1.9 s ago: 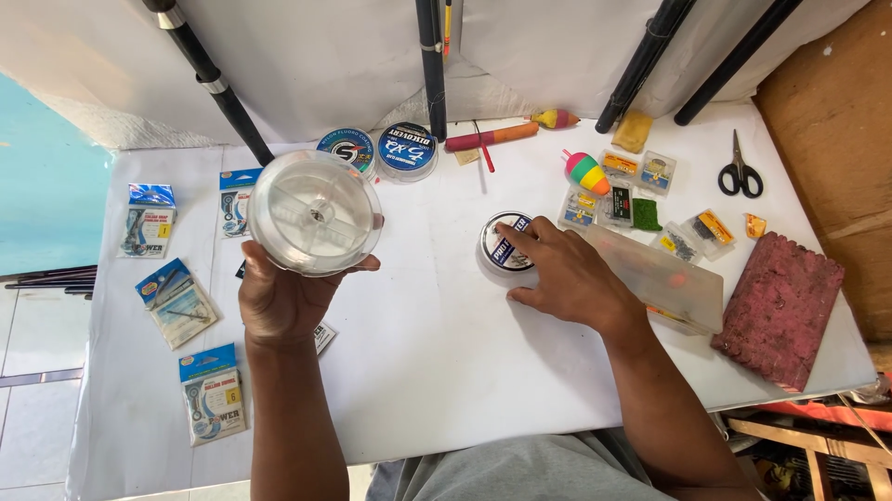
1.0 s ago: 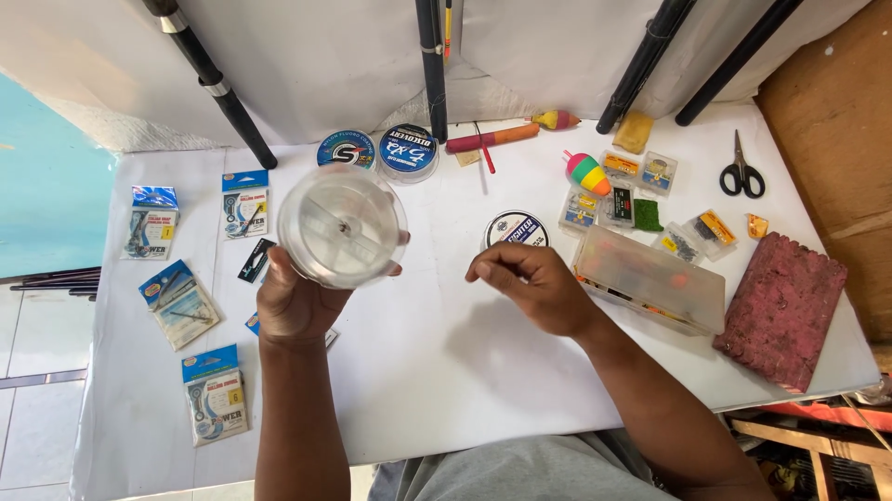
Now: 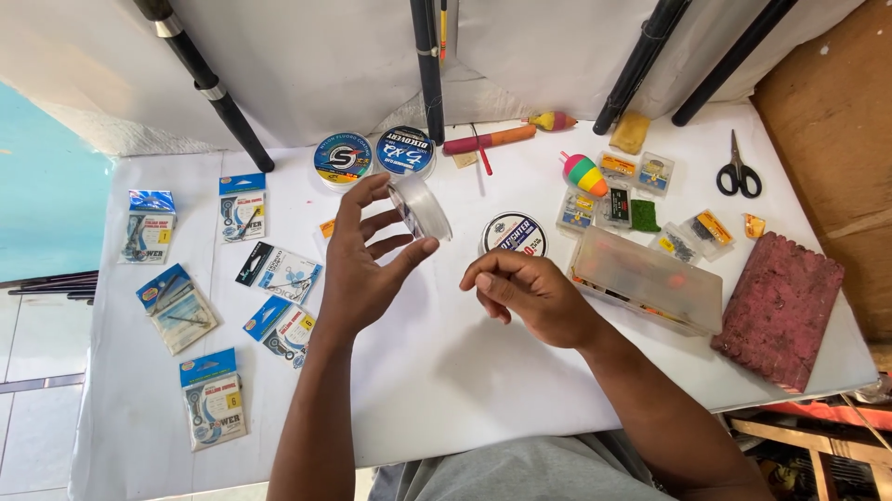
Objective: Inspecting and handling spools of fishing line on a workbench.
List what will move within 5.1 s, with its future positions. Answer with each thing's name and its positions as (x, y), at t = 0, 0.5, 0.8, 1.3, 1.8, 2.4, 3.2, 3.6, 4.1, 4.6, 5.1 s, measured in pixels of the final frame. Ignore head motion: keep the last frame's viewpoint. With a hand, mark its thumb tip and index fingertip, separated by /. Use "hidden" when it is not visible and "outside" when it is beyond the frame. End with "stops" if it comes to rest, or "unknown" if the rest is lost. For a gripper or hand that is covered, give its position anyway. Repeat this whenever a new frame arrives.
clear spool of fishing line: (420, 209) (386, 221) (424, 284) (463, 278) (427, 210) (439, 270) (447, 247) (441, 222) (419, 212) (382, 190) (455, 281)
left hand: (435, 240)/(384, 174) (330, 239)/(362, 175) (382, 313)/(425, 220) (461, 320)/(465, 236) (448, 246)/(394, 179) (401, 302)/(430, 209) (463, 283)/(448, 205) (456, 256)/(411, 190) (389, 223)/(396, 182) (388, 220)/(337, 164) (420, 311)/(455, 225)
right hand: (484, 280)/(466, 290) (490, 280)/(482, 294) (524, 235)/(508, 248) (526, 237)/(512, 251) (482, 290)/(476, 303) (503, 259)/(497, 267) (500, 265)/(499, 277) (487, 297)/(487, 309) (498, 281)/(492, 295) (501, 282)/(491, 297) (520, 239)/(506, 240)

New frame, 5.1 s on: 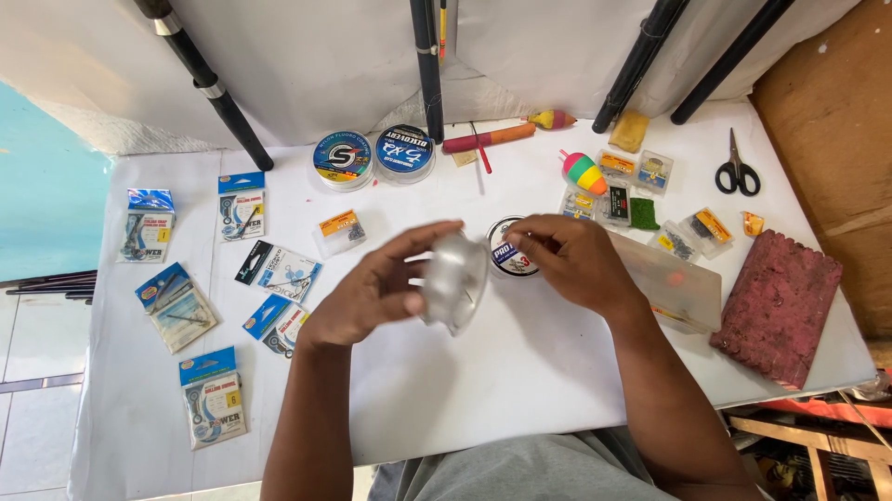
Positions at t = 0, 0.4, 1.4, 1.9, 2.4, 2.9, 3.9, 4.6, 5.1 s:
clear spool of fishing line: (454, 281) (471, 281) (457, 217) (446, 205) (427, 193) (428, 194) (428, 208) (378, 220) (484, 312)
left hand: (420, 311)/(455, 225) (466, 324)/(481, 245) (474, 255)/(430, 179) (458, 237)/(410, 169) (448, 227)/(388, 161) (437, 229)/(384, 153) (416, 244)/(385, 156) (328, 244)/(373, 175) (456, 345)/(496, 264)
right hand: (519, 239)/(505, 241) (529, 237)/(520, 248) (494, 267)/(488, 281) (492, 268)/(481, 270) (495, 266)/(477, 274) (500, 262)/(482, 268) (489, 259)/(487, 256) (593, 213)/(578, 217) (581, 197)/(567, 195)

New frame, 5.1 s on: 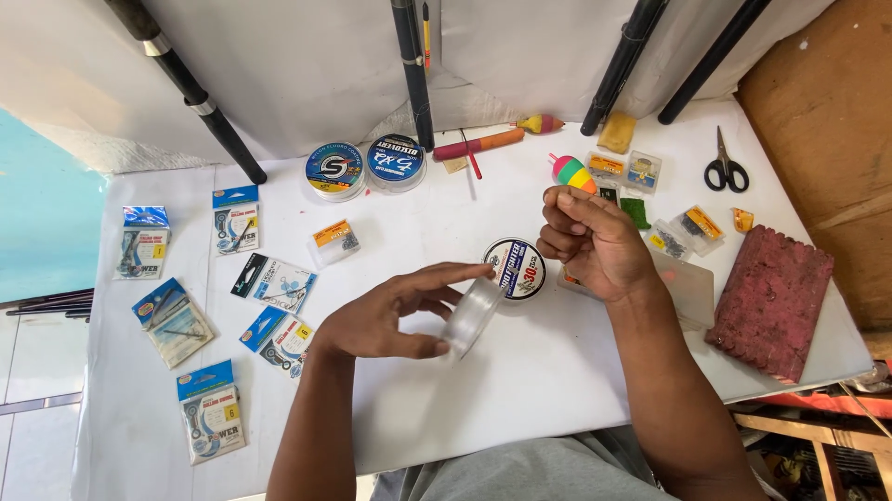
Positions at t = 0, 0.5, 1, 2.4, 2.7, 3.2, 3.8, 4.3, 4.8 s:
clear spool of fishing line: (471, 317) (436, 237) (420, 210) (371, 210) (363, 207) (495, 296) (486, 247) (451, 229) (430, 218)
left hand: (445, 351)/(481, 269) (449, 272)/(449, 206) (441, 243)/(384, 180) (364, 245)/(327, 174) (337, 241)/(332, 169) (472, 338)/(494, 232) (483, 297)/(492, 213) (471, 274)/(417, 195) (451, 247)/(404, 188)
right hand: (564, 199)/(550, 198) (511, 258)/(495, 254) (495, 273)/(481, 276) (483, 298)/(484, 299) (520, 264)/(513, 271) (547, 194)/(539, 200) (526, 239)/(516, 245) (496, 281)/(490, 285) (491, 281)/(492, 287)

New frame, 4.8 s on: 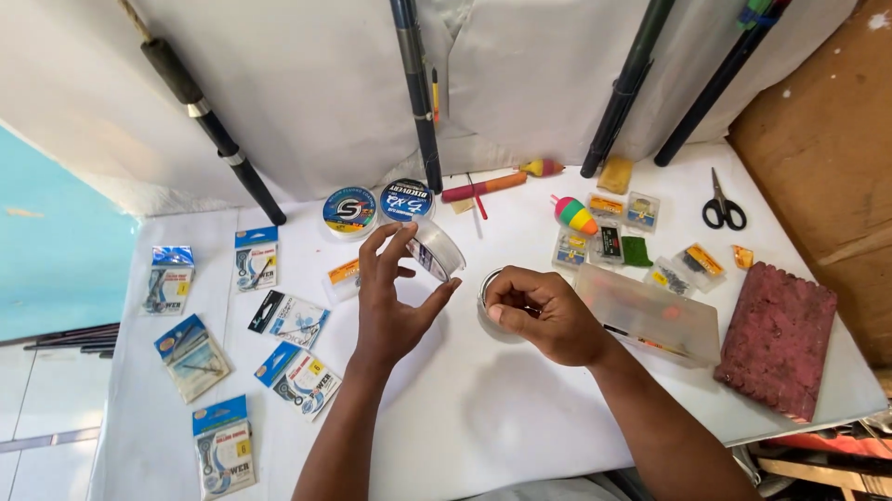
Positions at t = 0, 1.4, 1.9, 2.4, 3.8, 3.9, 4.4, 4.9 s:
clear spool of fishing line: (435, 249) (459, 321) (465, 302) (443, 254) (450, 298) (454, 303) (446, 316) (426, 306)
Pro Fighter fishing line spool: (506, 302) (506, 302) (506, 302) (506, 302) (506, 302) (506, 302) (503, 294) (499, 285)
left hand: (454, 276)/(412, 222) (438, 368)/(462, 274) (464, 347)/(469, 264) (458, 284)/(419, 216) (434, 337)/(445, 250) (434, 341)/(452, 260) (440, 352)/(462, 281) (422, 330)/(439, 264)
right hand: (491, 310)/(492, 316) (529, 248)/(521, 253) (501, 280)/(495, 285) (481, 325)/(481, 328) (493, 268)/(492, 267) (493, 266)/(492, 265) (480, 270)/(485, 271) (490, 278)/(486, 250)

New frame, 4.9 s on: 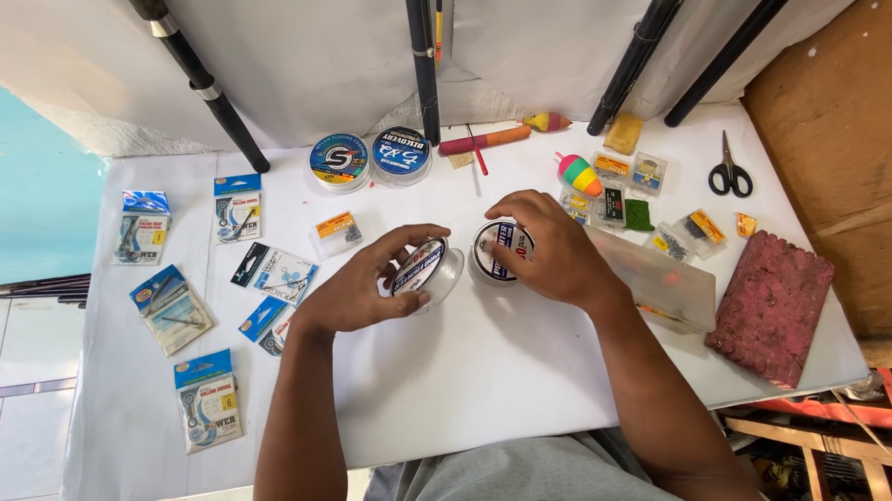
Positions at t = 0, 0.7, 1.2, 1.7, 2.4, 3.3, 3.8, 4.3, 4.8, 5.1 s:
clear spool of fishing line: (426, 273) (385, 240) (377, 242) (366, 239) (418, 274) (430, 249) (421, 242) (413, 236) (425, 278) (421, 249)
Pro Fighter fishing line spool: (500, 253) (483, 229) (481, 214) (485, 223) (488, 235) stops
left hand: (422, 298)/(440, 229) (368, 261)/(390, 182) (353, 264)/(383, 184) (334, 261)/(374, 179) (379, 284)/(447, 224) (392, 232)/(469, 222) unknown
right hand: (493, 245)/(490, 216) (509, 287)/(514, 220) (492, 231)/(476, 206) (510, 214)/(489, 201) (476, 260)/(467, 219) (480, 262)/(479, 266) (470, 245)/(475, 249) (469, 246)/(471, 254) (521, 219)/(515, 231) (530, 222)/(509, 226)

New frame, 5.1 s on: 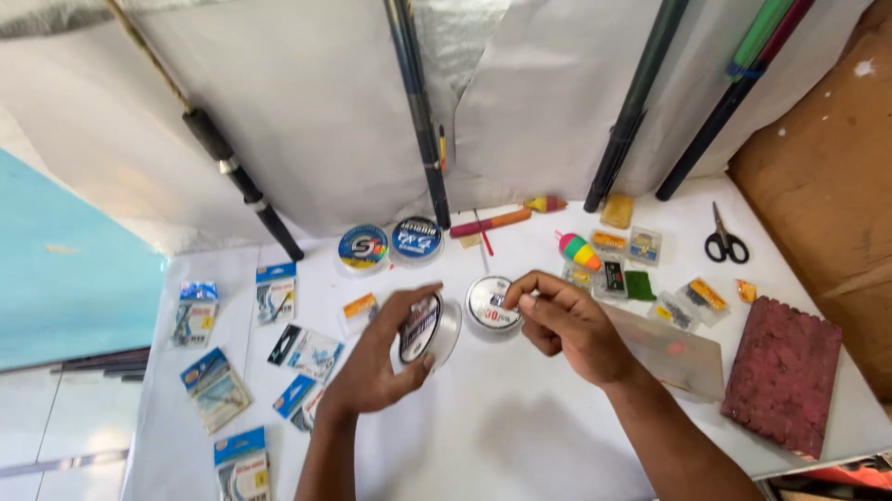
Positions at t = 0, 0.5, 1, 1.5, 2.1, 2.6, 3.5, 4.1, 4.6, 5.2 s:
clear spool of fishing line: (429, 330) (430, 300) (457, 367) (475, 339) (450, 296) (433, 290) (429, 302) (409, 299) (463, 354) (462, 333)
left hand: (438, 364)/(441, 287) (448, 342)/(406, 266) (438, 419)/(461, 317) (491, 382)/(472, 292) (472, 324)/(431, 264) (451, 322)/(405, 269) (403, 325)/(417, 261) (375, 321)/(404, 260) (444, 387)/(474, 311) (456, 369)/(468, 298)
right hand: (527, 302)/(509, 305) (489, 366)/(474, 376) (495, 324)/(491, 333) (498, 323)/(493, 339) (491, 329)/(481, 335) (472, 334)/(468, 342) (496, 294)/(491, 294) (504, 288)/(495, 291) (521, 286)/(511, 296) (514, 290)/(504, 297)

